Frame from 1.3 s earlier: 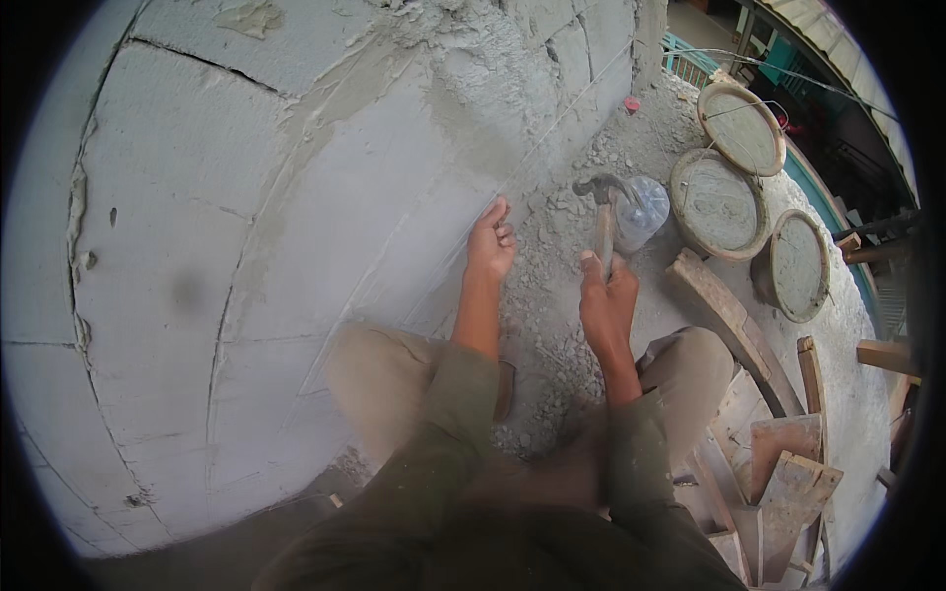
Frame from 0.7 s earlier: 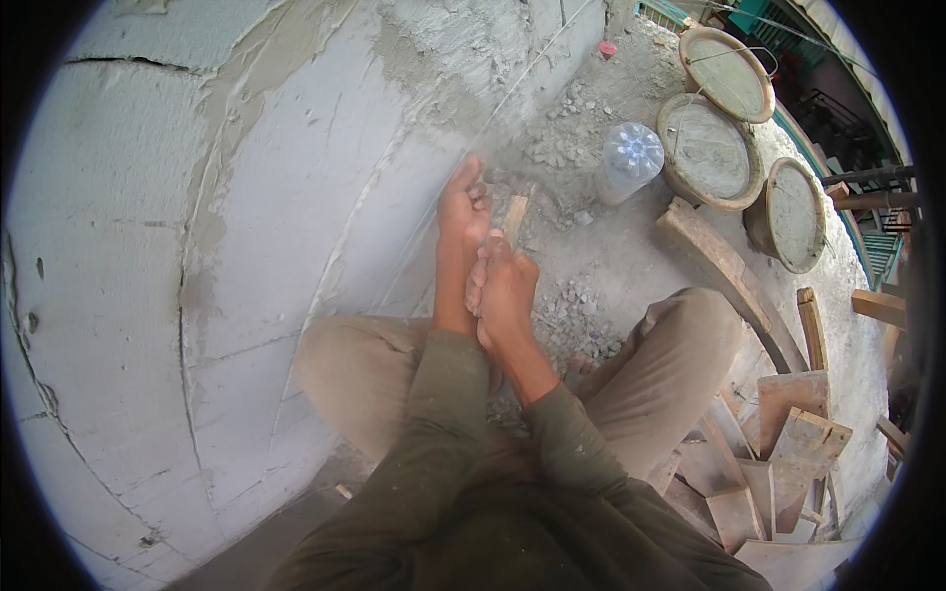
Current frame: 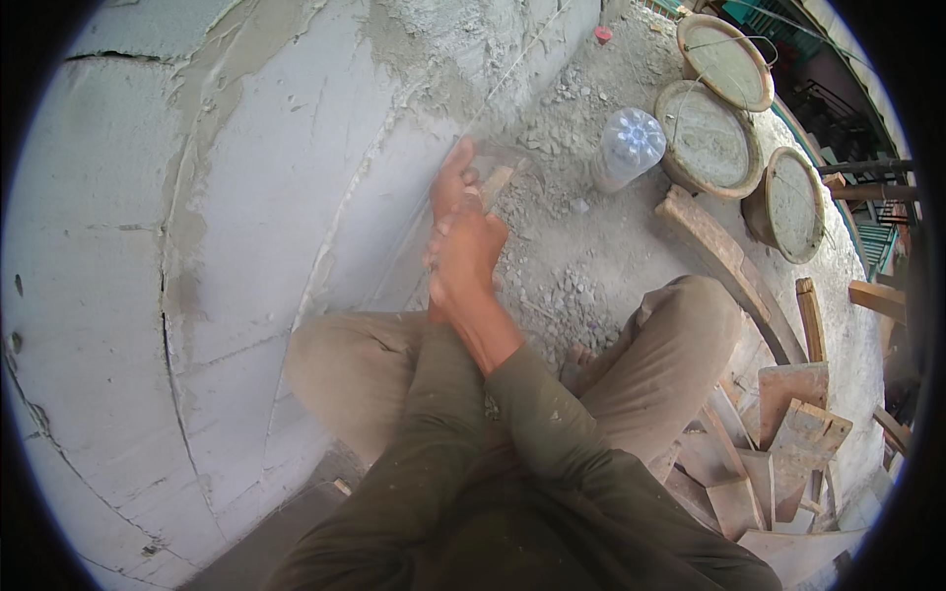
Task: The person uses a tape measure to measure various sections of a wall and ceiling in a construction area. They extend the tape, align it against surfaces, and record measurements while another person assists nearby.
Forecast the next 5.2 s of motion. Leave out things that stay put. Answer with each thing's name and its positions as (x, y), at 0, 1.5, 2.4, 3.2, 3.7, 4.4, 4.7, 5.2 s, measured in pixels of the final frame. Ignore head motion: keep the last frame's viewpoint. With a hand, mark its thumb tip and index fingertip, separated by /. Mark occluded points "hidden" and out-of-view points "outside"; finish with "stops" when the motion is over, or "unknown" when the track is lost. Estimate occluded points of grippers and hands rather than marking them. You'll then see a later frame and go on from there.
claw hammer with wooden handle: (495, 185) (534, 198) (486, 198) (482, 193) (495, 198) (494, 197) (482, 191) (484, 193)
left hand: (466, 139)/(469, 143) (335, 242)/(346, 235) (428, 233)/(440, 235) (400, 224)/(415, 225) (336, 258)/(354, 250) (350, 336)/(369, 320) stops
right hand: (468, 193)/(455, 212) (504, 216)/(502, 222) (453, 204)/(448, 215) (448, 201)/(447, 215) (456, 200)/(457, 214) (455, 205)/(458, 219) (446, 201)/(450, 217) (447, 200)/(448, 216)

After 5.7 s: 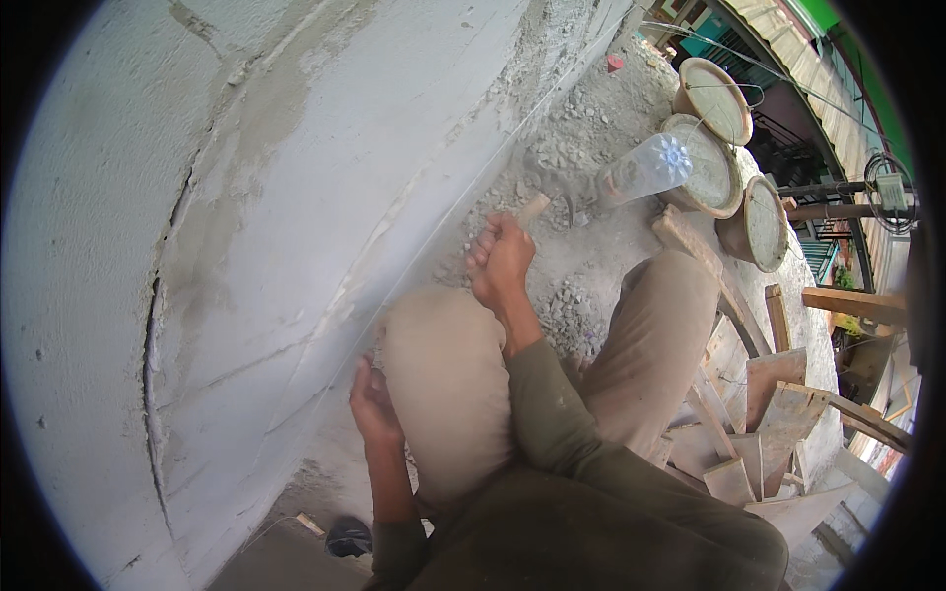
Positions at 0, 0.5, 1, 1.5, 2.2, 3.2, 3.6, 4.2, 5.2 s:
claw hammer with wooden handle: (531, 210) (563, 214) (578, 214) (579, 224) (541, 221) (531, 217) (545, 219) (527, 212) (525, 208)
left hand: (358, 363)/(376, 347) (416, 347)/(407, 328) (542, 183)/(533, 180) (506, 151)/(494, 149) (503, 146)/(494, 145) (501, 143)/(493, 142) (530, 188)/(517, 184) (345, 369)/(333, 348) (336, 378)/(359, 356)
right hand: (498, 214)/(494, 227) (531, 222)/(527, 235) (547, 218)/(540, 231) (548, 234)/(545, 251) (518, 232)/(510, 246) (507, 228)/(498, 238) (521, 225)/(516, 240) (490, 217)/(491, 233) (482, 206)/(480, 222)

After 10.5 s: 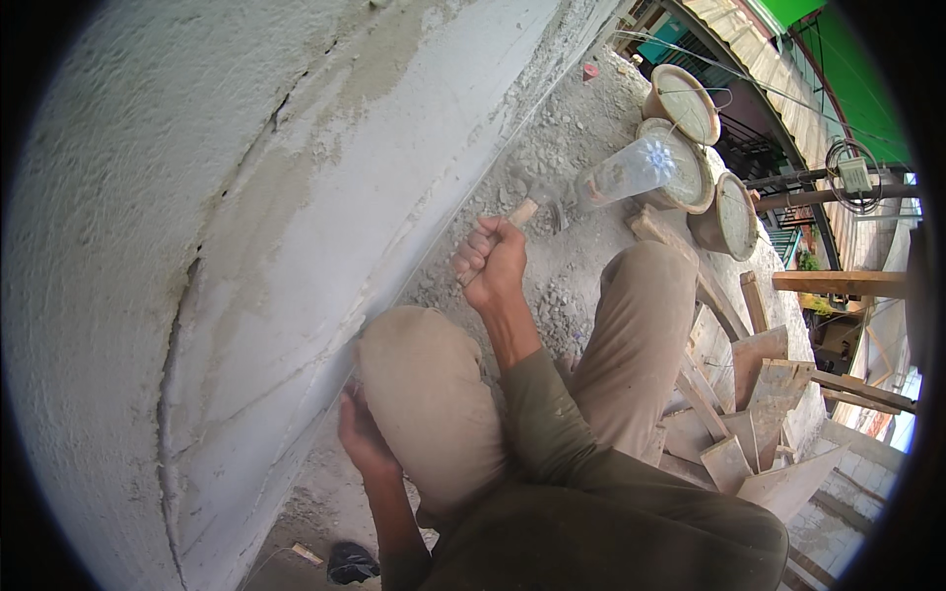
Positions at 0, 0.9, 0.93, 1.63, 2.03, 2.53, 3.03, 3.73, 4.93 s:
claw hammer with wooden handle: (520, 214) (520, 211) (517, 209) (520, 215) (519, 212) (515, 196) (519, 208) (646, 185) outside
left hand: (339, 399)/(357, 375) (329, 402)/(340, 388) (329, 401)/(340, 387) (346, 399)/(371, 384) (340, 401)/(357, 376) (328, 405)/(338, 390) (346, 400)/(364, 379) (458, 324)/(435, 293) (257, 544)/(257, 495)
right hand: (487, 218)/(490, 231) (482, 214)/(487, 226) (481, 215)/(486, 228) (486, 221)/(490, 234) (484, 219)/(487, 231) (480, 203)/(485, 216) (487, 215)/(489, 225) (651, 226)/(646, 242) outside

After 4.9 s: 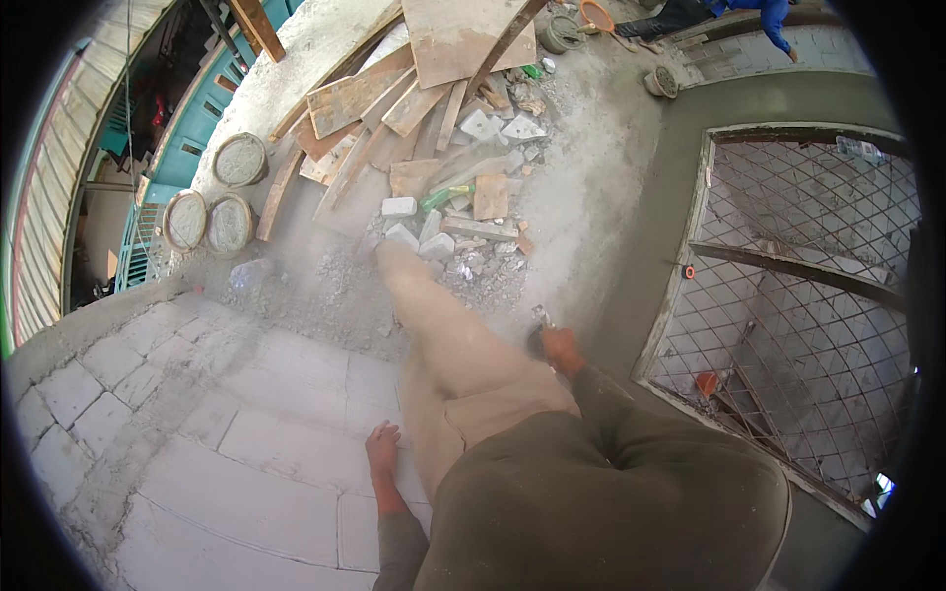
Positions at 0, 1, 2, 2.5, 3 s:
claw hammer with wooden handle: (544, 324) (589, 275) (636, 260) (654, 246) (728, 194)
orange and black tape measure: (689, 272) (689, 272) (673, 262) (685, 277) (758, 222)
left hand: (389, 424)/(389, 421) (449, 413)/(437, 416) (622, 276)/(612, 283) (628, 258)/(624, 263) (690, 237)/(672, 238)
right hand: (545, 330)/(548, 335) (580, 280)/(584, 282) (639, 270)/(639, 266) (652, 285)/(643, 260) (729, 209)/(721, 205)

